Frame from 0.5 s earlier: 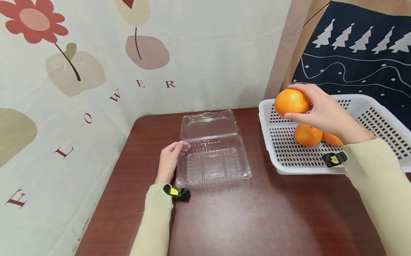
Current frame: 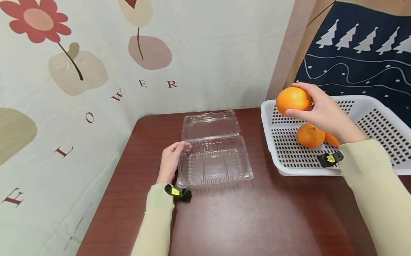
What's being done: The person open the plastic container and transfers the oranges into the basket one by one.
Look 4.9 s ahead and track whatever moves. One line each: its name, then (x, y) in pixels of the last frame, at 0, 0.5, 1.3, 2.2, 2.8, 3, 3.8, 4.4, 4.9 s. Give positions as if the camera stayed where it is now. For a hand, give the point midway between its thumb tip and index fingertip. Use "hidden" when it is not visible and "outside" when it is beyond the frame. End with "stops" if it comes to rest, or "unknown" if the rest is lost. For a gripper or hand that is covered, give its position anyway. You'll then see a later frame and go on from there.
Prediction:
orange: (293, 102) (291, 103) (284, 111) (283, 114) (282, 119) (281, 121) (280, 125) (280, 129) (281, 130)
right hand: (286, 98) (284, 98) (275, 108) (274, 111) (273, 117) (273, 118) (271, 125) (271, 128) (272, 129)

